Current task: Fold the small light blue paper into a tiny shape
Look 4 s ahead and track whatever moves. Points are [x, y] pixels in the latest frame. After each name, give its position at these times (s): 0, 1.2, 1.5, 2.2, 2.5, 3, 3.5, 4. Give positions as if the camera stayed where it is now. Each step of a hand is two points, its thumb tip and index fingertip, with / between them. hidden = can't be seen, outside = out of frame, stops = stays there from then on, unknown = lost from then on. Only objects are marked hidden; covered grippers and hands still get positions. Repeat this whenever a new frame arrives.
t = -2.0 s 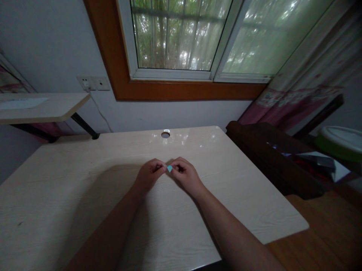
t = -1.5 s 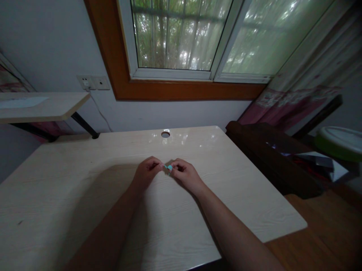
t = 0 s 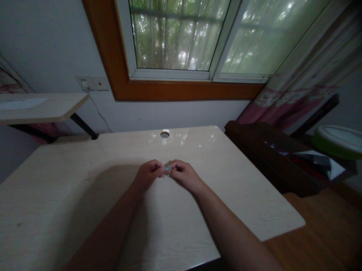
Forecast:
left hand: [166, 169]/[164, 171] [165, 169]/[169, 166] [166, 170]/[169, 169] [165, 169]/[167, 168] stops
right hand: [167, 171]/[168, 173] [173, 167]/[173, 177] [173, 167]/[175, 178] [170, 167]/[171, 163] [171, 166]/[170, 167] stops

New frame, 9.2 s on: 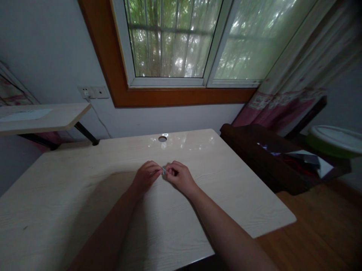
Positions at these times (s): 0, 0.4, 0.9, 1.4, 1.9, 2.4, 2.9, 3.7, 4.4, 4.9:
small light blue folded paper: [164, 171] [164, 170] [162, 171] [164, 168] [164, 168] [164, 168] [164, 167] [167, 164] [164, 168] [164, 170]
left hand: [161, 171]/[163, 173] [162, 171]/[162, 172] [160, 170]/[161, 172] [161, 169]/[162, 169] [161, 170]/[162, 171] [161, 170]/[162, 172] [161, 170]/[162, 171] [159, 167]/[160, 166] [162, 170]/[162, 172] [161, 171]/[162, 174]
right hand: [166, 173]/[165, 174] [166, 173]/[164, 172] [164, 173]/[163, 173] [167, 169]/[165, 169] [166, 170]/[165, 170] [167, 171]/[164, 170] [167, 169]/[165, 169] [171, 165]/[170, 165] [167, 170]/[164, 170] [166, 171]/[165, 172]

